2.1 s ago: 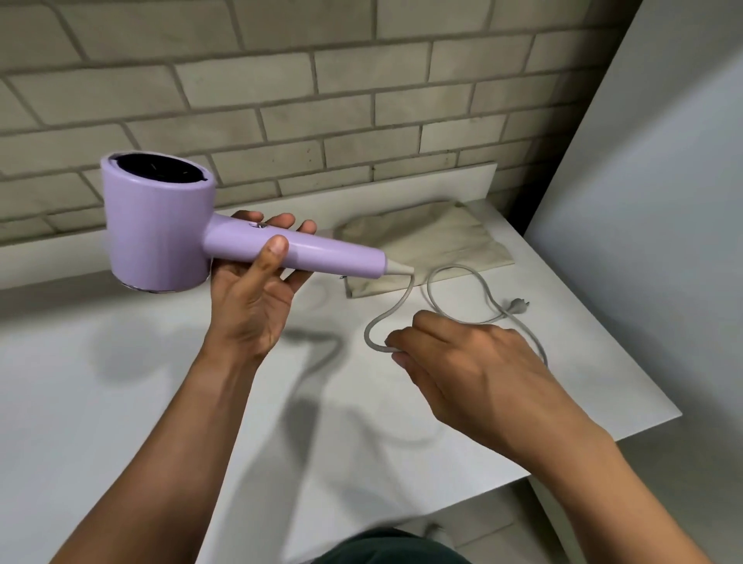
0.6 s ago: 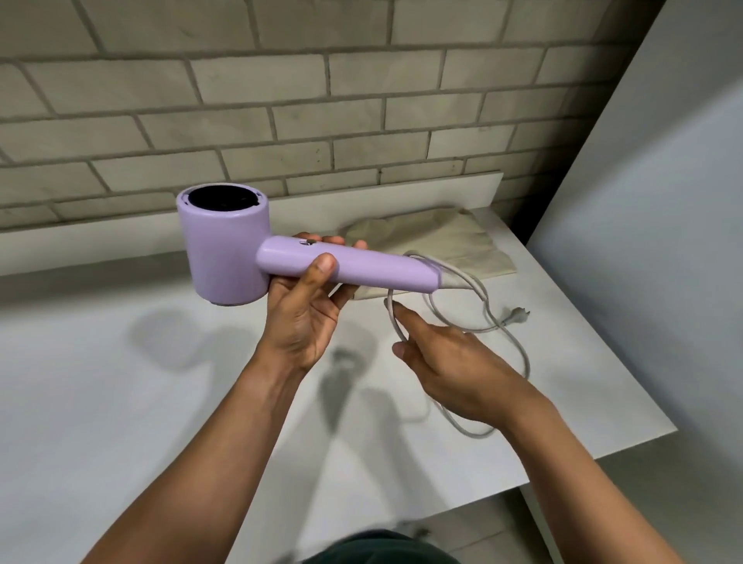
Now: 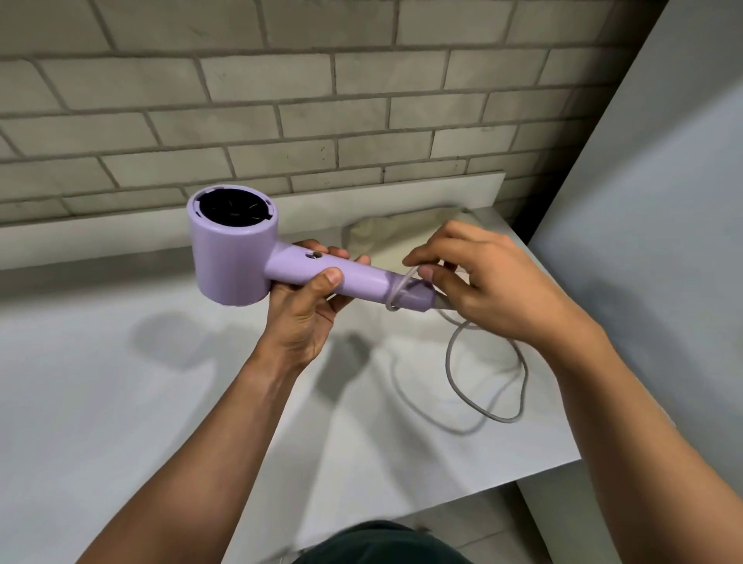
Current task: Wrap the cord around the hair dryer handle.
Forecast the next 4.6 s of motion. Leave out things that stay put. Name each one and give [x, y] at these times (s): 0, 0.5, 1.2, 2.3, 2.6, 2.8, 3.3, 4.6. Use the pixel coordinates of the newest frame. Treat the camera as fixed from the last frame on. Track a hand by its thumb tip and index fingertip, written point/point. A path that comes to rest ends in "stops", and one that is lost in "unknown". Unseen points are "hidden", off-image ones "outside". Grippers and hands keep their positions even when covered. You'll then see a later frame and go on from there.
purple hair dryer with grey cord: [288, 264] [301, 258] [338, 265] [358, 275] [354, 277] [356, 276] [341, 269] [339, 285]
left hand: [346, 270]/[329, 253] [354, 271]/[335, 252] [383, 281]/[372, 259] [380, 290]/[424, 289] [391, 299]/[416, 290] [401, 302]/[416, 289] [407, 307]/[407, 275] [405, 315]/[440, 285]
right hand: [427, 267]/[408, 260] [421, 281]/[398, 268] [426, 310]/[428, 288] [458, 327]/[428, 304] [451, 295]/[438, 289] [448, 295]/[436, 292] [441, 284]/[428, 284] [436, 269]/[458, 266]

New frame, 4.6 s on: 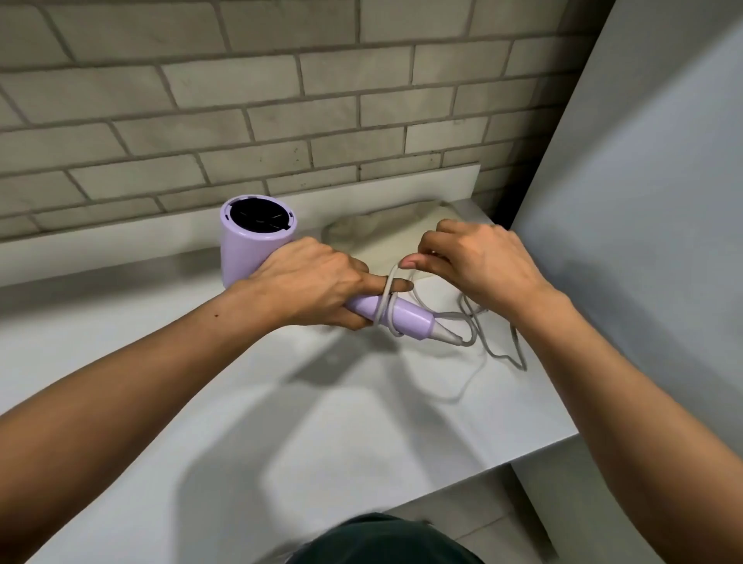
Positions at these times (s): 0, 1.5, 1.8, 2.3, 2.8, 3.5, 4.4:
purple hair dryer with grey cord: [311, 283] [291, 279] [306, 284] [319, 282] [295, 275] [277, 287] [293, 289]
left hand: [379, 308]/[412, 277] [339, 286]/[344, 281] [339, 287]/[345, 283] [368, 296]/[413, 231] [352, 283]/[351, 235] [374, 323]/[343, 256] [381, 267]/[398, 221]
right hand: [404, 261]/[430, 257] [389, 291]/[387, 288] [401, 232]/[402, 225] [396, 251]/[399, 248] [359, 322]/[356, 321] [359, 302]/[360, 305] [386, 305]/[398, 286]

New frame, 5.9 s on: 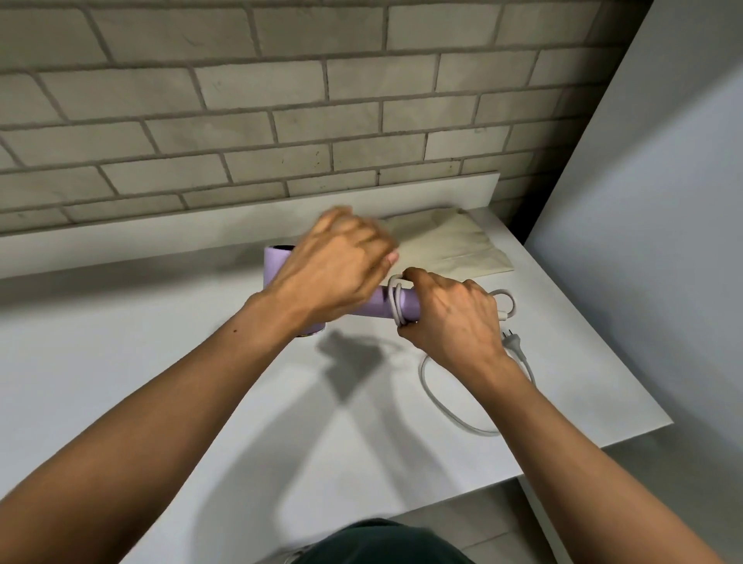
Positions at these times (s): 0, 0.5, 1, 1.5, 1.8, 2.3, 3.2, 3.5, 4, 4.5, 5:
purple hair dryer with grey cord: [346, 298] [373, 302] [388, 303] [397, 309] [395, 310] [391, 277] [366, 279] [368, 297] [374, 280] [363, 247] [350, 257]
left hand: [391, 253]/[384, 252] [366, 284]/[341, 271] [380, 283]/[354, 264] [392, 286]/[358, 271] [384, 287]/[357, 262] [369, 253]/[348, 230] [351, 261]/[314, 228] [355, 277]/[328, 232] [350, 256]/[332, 216] [346, 227]/[304, 211] [337, 240]/[290, 219]
right hand: [415, 321]/[416, 285] [435, 325]/[443, 288] [430, 343]/[452, 276] [430, 312]/[435, 256] [442, 290]/[449, 274] [449, 309]/[448, 308] [453, 276]/[450, 289] [454, 224]/[451, 207] [440, 255]/[426, 230] [403, 326]/[398, 312] [427, 279]/[435, 281]

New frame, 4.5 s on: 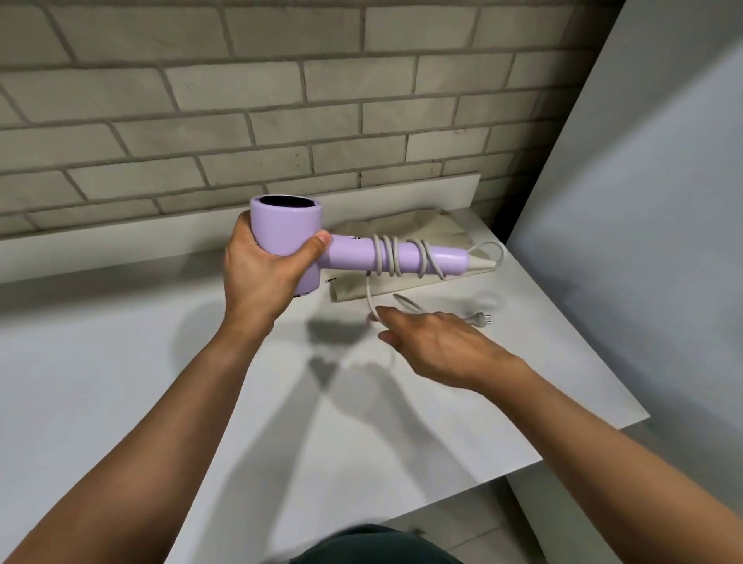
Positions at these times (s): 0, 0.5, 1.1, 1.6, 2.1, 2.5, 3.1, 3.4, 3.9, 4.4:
purple hair dryer with grey cord: [342, 252] [328, 263] [347, 295] [360, 308] [348, 237] [332, 247] [344, 274] [357, 296] [357, 304] [370, 244]
left hand: [324, 232]/[281, 217] [315, 245]/[267, 225] [332, 276]/[303, 231] [335, 283]/[321, 235] [318, 217]/[289, 203] [311, 228]/[265, 219] [331, 256]/[282, 214] [349, 276]/[309, 233] [331, 279]/[311, 226] [341, 223]/[309, 196]
right hand: [384, 331]/[379, 316] [406, 284]/[415, 286] [410, 242]/[421, 232] [415, 250]/[404, 231] [384, 303]/[364, 274] [389, 330]/[367, 310] [410, 279]/[401, 288] [417, 241]/[415, 237] [429, 226]/[402, 212] [414, 312]/[393, 287]

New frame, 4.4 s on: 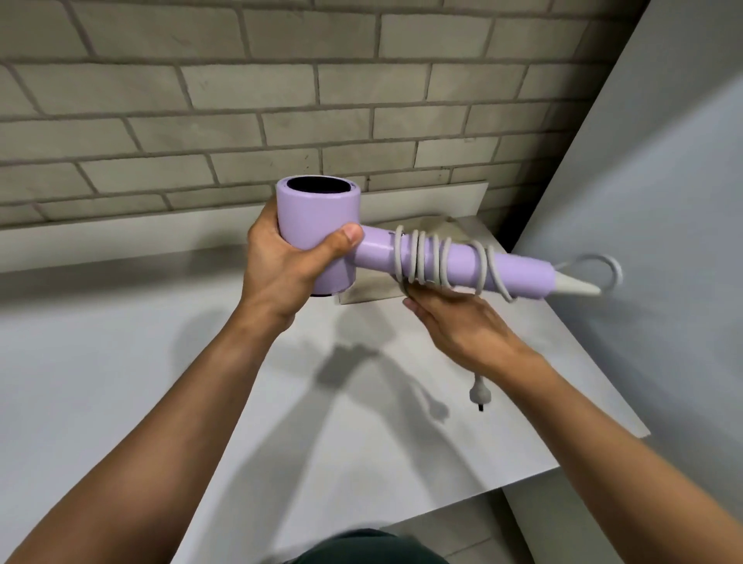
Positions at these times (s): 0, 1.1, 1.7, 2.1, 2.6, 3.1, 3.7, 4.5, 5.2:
purple hair dryer with grey cord: [378, 249] [360, 288] [371, 326] [378, 288] [352, 261] [352, 272] [350, 287] [365, 299] [364, 313]
left hand: [351, 227]/[321, 199] [359, 277]/[308, 233] [356, 306]/[349, 253] [357, 267]/[341, 231] [339, 242]/[295, 236] [338, 259]/[286, 234] [360, 278]/[315, 243] [364, 275]/[328, 264] [363, 276]/[331, 278]
right hand: [419, 319]/[399, 293] [408, 263]/[414, 258] [427, 258]/[412, 241] [430, 308]/[408, 291] [365, 333]/[355, 323] [341, 336]/[344, 317] [356, 273]/[371, 290] [377, 290]/[373, 262] [392, 334]/[382, 291]

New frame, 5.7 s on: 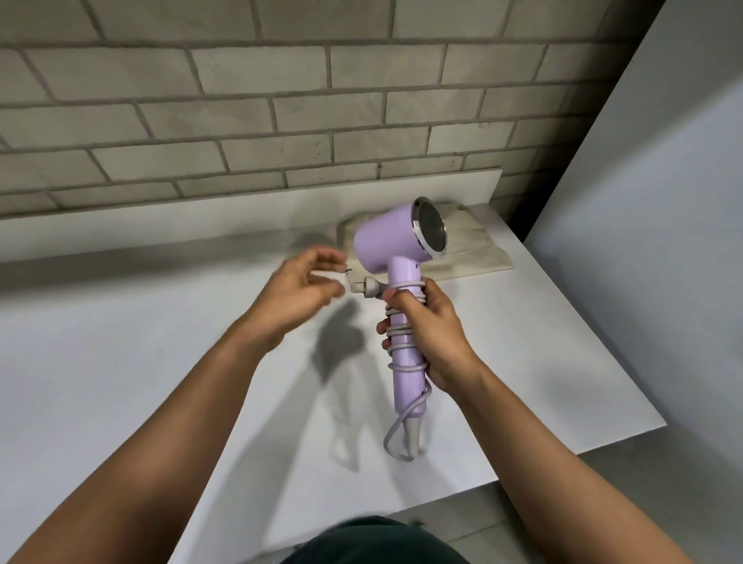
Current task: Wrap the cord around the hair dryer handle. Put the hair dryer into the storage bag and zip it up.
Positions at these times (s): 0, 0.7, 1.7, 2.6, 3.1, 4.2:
purple hair dryer with grey cord: [405, 285] [320, 341] [325, 345] [315, 346] [316, 352] [316, 352]
beige zippered storage bag: [435, 244] [435, 244] [435, 244] [435, 244] [418, 242] [449, 297]
left hand: [338, 287]/[346, 261] [298, 357]/[295, 336] [299, 365]/[295, 347] [297, 305]/[287, 299] [370, 272]/[372, 265] [381, 321]/[386, 310]
right hand: [385, 296]/[393, 292] [306, 346]/[301, 351] [316, 349]/[331, 336] [371, 330]/[376, 320] [464, 263]/[447, 253] [504, 359]/[501, 351]

